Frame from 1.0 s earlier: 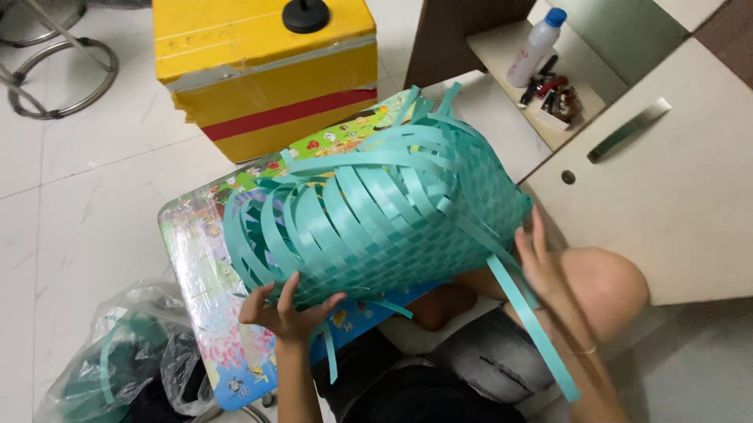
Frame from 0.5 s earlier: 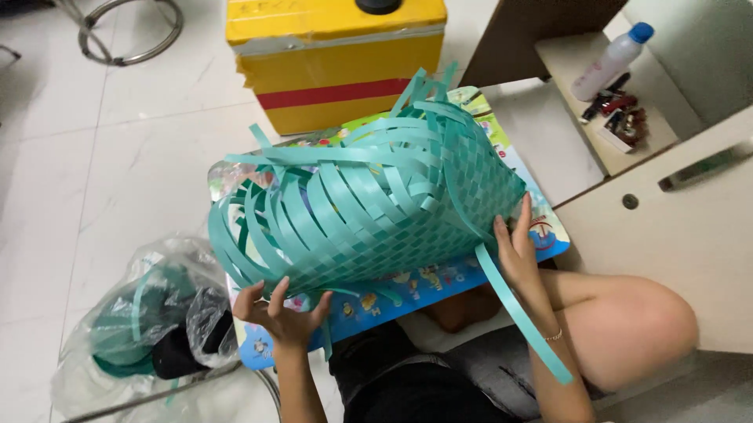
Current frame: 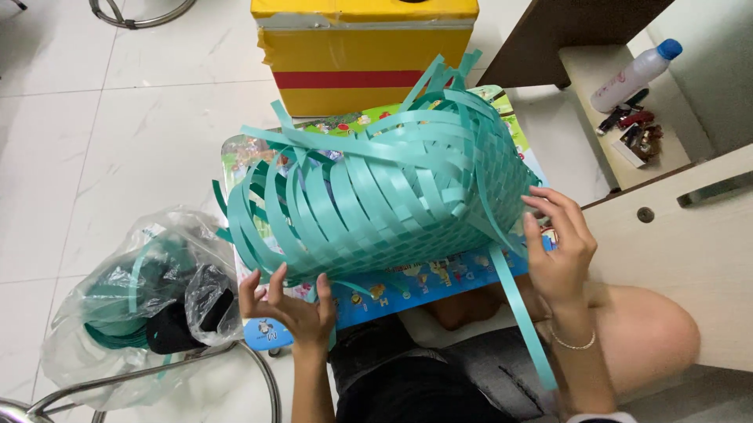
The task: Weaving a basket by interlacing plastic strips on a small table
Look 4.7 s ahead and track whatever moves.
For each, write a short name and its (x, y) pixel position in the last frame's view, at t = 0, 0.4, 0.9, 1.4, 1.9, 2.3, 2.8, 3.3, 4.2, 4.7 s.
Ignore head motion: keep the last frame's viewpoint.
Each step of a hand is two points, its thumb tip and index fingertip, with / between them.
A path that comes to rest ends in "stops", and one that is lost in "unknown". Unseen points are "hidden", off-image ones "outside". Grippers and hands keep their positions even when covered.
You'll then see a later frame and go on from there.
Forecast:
teal woven plastic-strip basket: (382, 194) (376, 199) (375, 197) (376, 201) (373, 204) (377, 202) (377, 201) (377, 202) (378, 198) (370, 203)
left hand: (318, 276)/(286, 269) (402, 258)/(396, 237) (400, 240)/(413, 215) (401, 237)/(406, 215) (383, 240)/(379, 217) (395, 239)/(397, 213) (395, 242)/(403, 216) (395, 236)/(394, 213) (423, 254)/(406, 252) (313, 300)/(299, 303)
right hand: (530, 213)/(524, 201) (460, 231)/(453, 214) (419, 228)/(417, 185) (427, 230)/(428, 178) (424, 228)/(422, 182) (444, 214)/(432, 201) (425, 236)/(420, 201) (429, 236)/(425, 186) (431, 207)/(431, 189) (403, 217)/(409, 203)

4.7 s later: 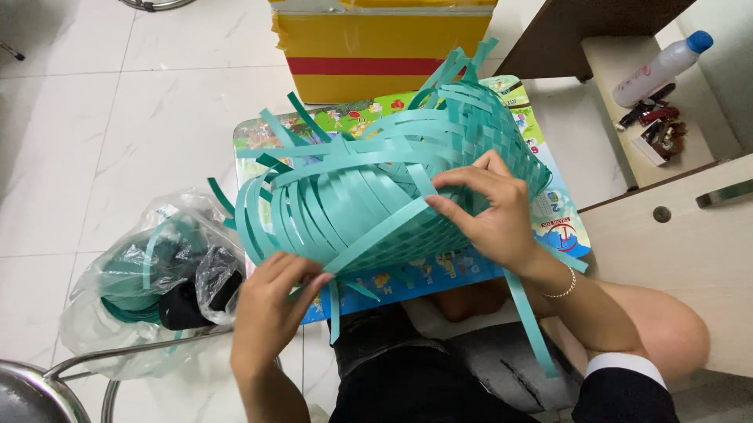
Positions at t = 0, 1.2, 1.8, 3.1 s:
left hand: (333, 275)/(318, 277) (415, 234)/(388, 223) (424, 235)/(424, 240) (401, 226)/(391, 230)
right hand: (428, 198)/(434, 184) (399, 202)/(394, 197) (401, 184)/(397, 183) (415, 204)/(421, 193)

